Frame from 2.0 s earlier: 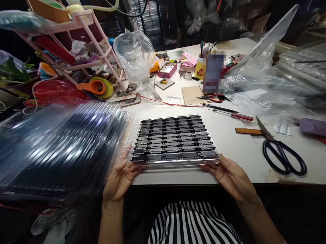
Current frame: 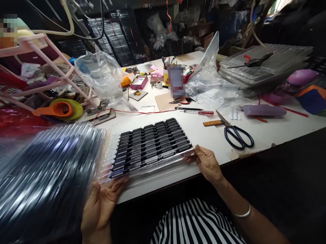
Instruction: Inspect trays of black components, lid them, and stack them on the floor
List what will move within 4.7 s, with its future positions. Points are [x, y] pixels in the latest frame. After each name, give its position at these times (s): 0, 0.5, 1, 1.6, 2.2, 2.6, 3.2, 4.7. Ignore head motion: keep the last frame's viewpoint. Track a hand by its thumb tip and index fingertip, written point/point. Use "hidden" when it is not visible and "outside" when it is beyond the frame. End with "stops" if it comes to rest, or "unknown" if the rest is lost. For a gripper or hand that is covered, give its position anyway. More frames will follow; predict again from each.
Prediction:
clear plastic tray of black components: [148, 148] [150, 146] [153, 145] [150, 145] [150, 157] [155, 163] [158, 150] [158, 150]
left hand: [96, 179]/[108, 163] [90, 180]/[108, 163] [90, 178]/[107, 163] [96, 174]/[109, 160] [120, 182]/[118, 171] [120, 171]/[118, 161] [116, 143]/[114, 134] [109, 177]/[109, 167]
right hand: [195, 145]/[187, 154] [196, 145]/[189, 153] [197, 146]/[190, 152] [199, 146]/[191, 156] [193, 150]/[188, 157] [185, 149]/[179, 149] [189, 165]/[178, 162] [191, 128]/[188, 120]

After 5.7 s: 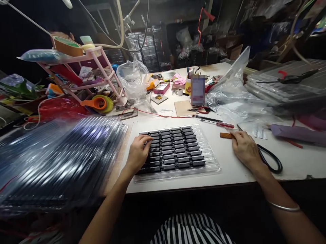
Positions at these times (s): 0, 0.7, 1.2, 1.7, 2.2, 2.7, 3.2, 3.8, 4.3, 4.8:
red-handled screwdriver: [218, 123] [218, 123] [218, 123] [225, 120] [199, 180] [219, 172] [206, 171] stops
small black component: [154, 138] [162, 130] [163, 144] [164, 162] [164, 186] [163, 182] [167, 135] [167, 136] hidden hidden
small black component: hidden hidden hidden hidden hidden hidden hidden [167, 140] [167, 140] [158, 180]
left hand: [152, 141]/[155, 140] [161, 132]/[159, 132] unknown
right hand: [234, 138]/[229, 132] [253, 136]/[246, 131] [242, 136]/[243, 134] [220, 123]/[221, 119] [181, 189]/[173, 185] [193, 179]/[185, 173] [197, 174]/[191, 169] [198, 173]/[193, 169] [199, 172]/[193, 169] [197, 174]/[191, 171]

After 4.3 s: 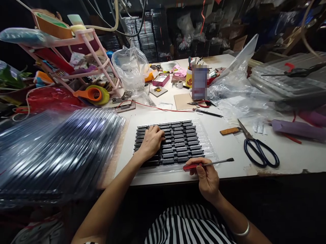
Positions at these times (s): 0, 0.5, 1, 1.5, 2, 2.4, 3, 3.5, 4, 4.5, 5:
red-handled screwdriver: [208, 164] [206, 164] [208, 180] [210, 168] [206, 168] [207, 169] [186, 178] [185, 186] [177, 199] [198, 169] [213, 208]
small black component: [166, 134] [157, 174] [162, 181] [157, 147] [166, 133] [166, 133] hidden hidden hidden hidden hidden
small black component: hidden hidden hidden hidden [168, 161] [168, 161] [167, 169] [170, 183] [174, 189] [171, 178] [171, 176]
left hand: [164, 137]/[165, 138] [156, 175]/[162, 165] [166, 181]/[169, 170] [158, 151]/[156, 147] [155, 134]/[158, 134] [156, 158]/[159, 157] [163, 172]/[161, 163] [165, 177]/[170, 179] [170, 184]/[175, 190] [175, 181]/[176, 172] [173, 179]/[177, 172]
right hand: [198, 167]/[193, 163] [196, 168]/[190, 165] [187, 187]/[179, 178] [201, 174]/[196, 168] [197, 172]/[192, 167] [196, 172]/[192, 167] [180, 185]/[175, 168] [179, 183]/[175, 184] [180, 190]/[178, 197] [193, 176]/[187, 173] [188, 202]/[177, 193]

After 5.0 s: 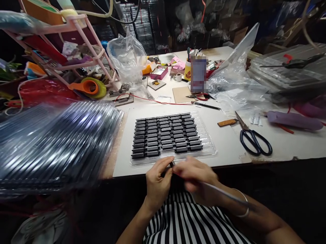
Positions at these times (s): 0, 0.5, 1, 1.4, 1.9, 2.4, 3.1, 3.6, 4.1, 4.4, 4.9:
red-handled screwdriver: [209, 188] [218, 155] [214, 152] [202, 162] [182, 175] [193, 162] [183, 174] [188, 167] [201, 159] [204, 158] [195, 167]
small black component: [169, 165] [166, 152] [172, 152] stops
small black component: hidden hidden [168, 147] [168, 146] [168, 146] [165, 164] [172, 172] [176, 173] [181, 173] [172, 170] [171, 169]
left hand: [171, 168]/[175, 161] [167, 153]/[165, 151] [160, 144]/[162, 145] [164, 146]/[167, 143] [164, 146]/[164, 146] [162, 166]/[161, 160] [168, 168]/[174, 170] [171, 173]/[176, 168] [182, 176]/[188, 161] [179, 171]/[181, 164] [176, 170]/[179, 165]
right hand: [185, 183]/[175, 176] [205, 160]/[200, 155] [204, 156]/[198, 154] [195, 167]/[190, 167] [179, 171]/[175, 182] [188, 167]/[180, 165] [179, 174]/[177, 175] [184, 172]/[180, 168] [193, 164]/[189, 164] [196, 165]/[190, 163] [191, 175]/[183, 171]

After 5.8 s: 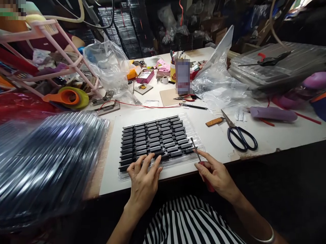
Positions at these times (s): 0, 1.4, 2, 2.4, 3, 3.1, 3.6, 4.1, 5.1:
red-handled screwdriver: [201, 163] [186, 170] [176, 181] [167, 179] [164, 185] [165, 186] [186, 163] [196, 203] [203, 158]
small black component: hidden [139, 165] [153, 185] [156, 178] [156, 184] [157, 185] [149, 180] [150, 181] [147, 162]
left hand: [157, 166]/[162, 156] [129, 167]/[134, 165] [158, 188]/[155, 183] [152, 183]/[156, 172] [153, 181]/[160, 181] [153, 183]/[160, 182] [156, 181]/[156, 168] [154, 182]/[158, 174] [129, 167]/[131, 159]
right hand: [197, 163]/[194, 151] [183, 173]/[179, 172] [169, 187]/[164, 186] [163, 184]/[160, 184] [163, 184]/[163, 190] [164, 185]/[165, 192] [174, 172]/[166, 165] [152, 197]/[150, 199] [202, 165]/[201, 152]

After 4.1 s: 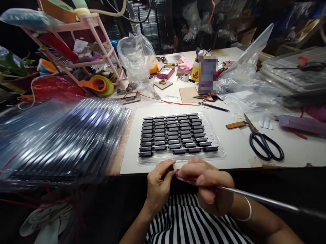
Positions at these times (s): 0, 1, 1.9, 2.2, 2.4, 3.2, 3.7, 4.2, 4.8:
red-handled screwdriver: [229, 190] [222, 157] [211, 134] [217, 127] [219, 124] [220, 123] [222, 122] [214, 150] [183, 195]
small black component: [169, 169] [166, 152] hidden hidden hidden hidden hidden hidden hidden
small black component: hidden hidden hidden hidden [146, 140] [145, 141] [136, 140] [172, 162] [175, 170]
left hand: [172, 171]/[177, 164] [150, 153]/[152, 146] [139, 144]/[137, 138] [132, 145]/[134, 139] [132, 146]/[133, 140] [140, 141]/[144, 140] [134, 141]/[132, 135] [170, 158]/[174, 160] [172, 165]/[176, 173]
right hand: [183, 179]/[179, 181] [221, 164]/[219, 152] [212, 136]/[208, 130] unknown

